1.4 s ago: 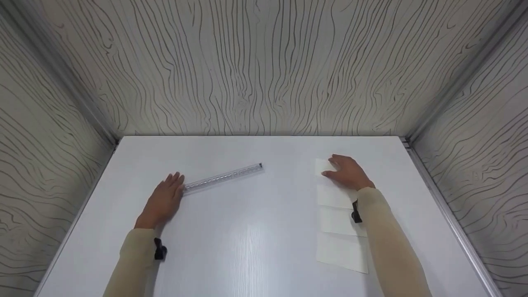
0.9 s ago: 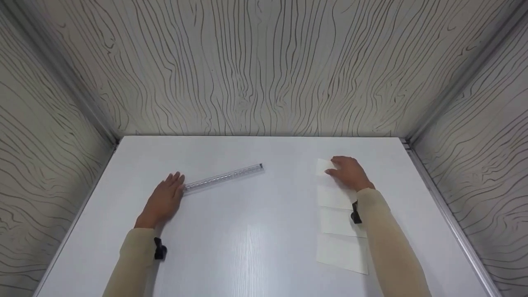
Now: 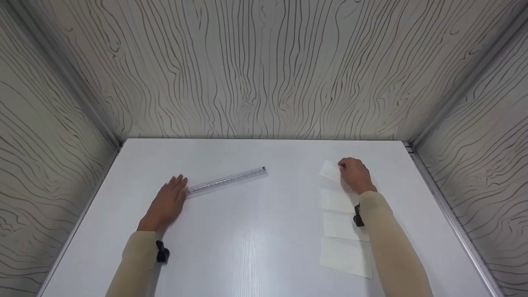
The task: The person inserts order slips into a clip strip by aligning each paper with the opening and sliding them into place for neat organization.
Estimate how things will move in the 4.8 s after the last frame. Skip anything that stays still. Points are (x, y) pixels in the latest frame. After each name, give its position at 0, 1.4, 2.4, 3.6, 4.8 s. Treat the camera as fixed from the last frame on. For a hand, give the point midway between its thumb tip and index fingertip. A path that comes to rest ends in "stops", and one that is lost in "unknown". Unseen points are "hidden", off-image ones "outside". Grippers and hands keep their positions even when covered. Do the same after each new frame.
white paper order slip: (336, 173) (334, 169) (321, 166) (299, 173) (286, 180)
right hand: (346, 173) (346, 168) (336, 167) (313, 174) (300, 181)

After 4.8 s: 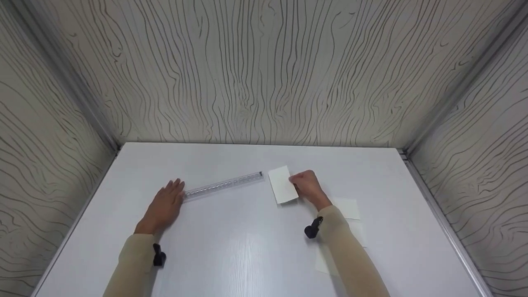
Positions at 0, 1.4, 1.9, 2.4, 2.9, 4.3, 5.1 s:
white paper order slip: (283, 185) (275, 189) (273, 188) (271, 188) (269, 188) (262, 190) (259, 190)
right hand: (296, 187) (289, 190) (286, 191) (284, 191) (283, 190) (277, 191) (273, 192)

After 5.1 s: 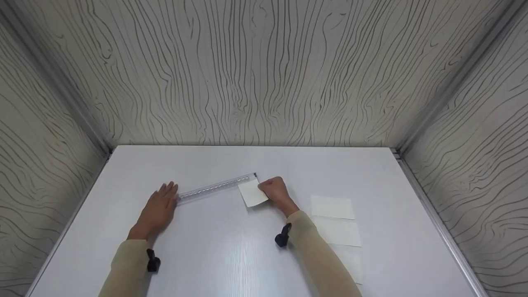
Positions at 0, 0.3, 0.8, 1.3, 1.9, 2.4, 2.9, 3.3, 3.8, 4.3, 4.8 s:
white paper order slip: (253, 191) (252, 191) (250, 192) (248, 193) (247, 194) (242, 196) (239, 197) (236, 198) (232, 199) (229, 200) (227, 200)
right hand: (268, 193) (267, 193) (265, 194) (263, 195) (261, 195) (255, 197) (252, 198) (249, 198) (246, 200) (243, 200) (240, 201)

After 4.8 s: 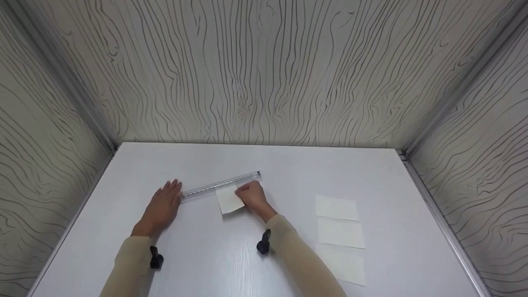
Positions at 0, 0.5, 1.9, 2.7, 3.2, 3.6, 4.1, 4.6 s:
white paper order slip: (230, 199) (225, 201) (219, 203) (209, 206) (205, 207) (201, 208) (196, 209) (191, 212)
right hand: (243, 199) (238, 201) (233, 203) (224, 205) (220, 207) (217, 208) (212, 208) (207, 211)

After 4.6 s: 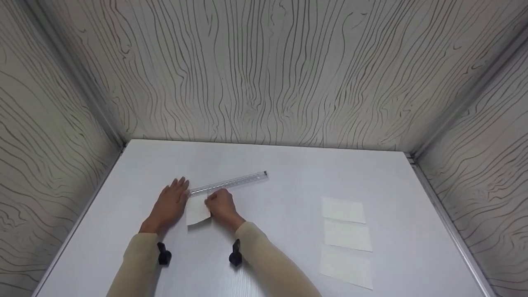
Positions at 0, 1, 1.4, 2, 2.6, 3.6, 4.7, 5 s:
right hand: (213, 209) (211, 209) (211, 209) (211, 209) (211, 209) (218, 207) (232, 204) (244, 201)

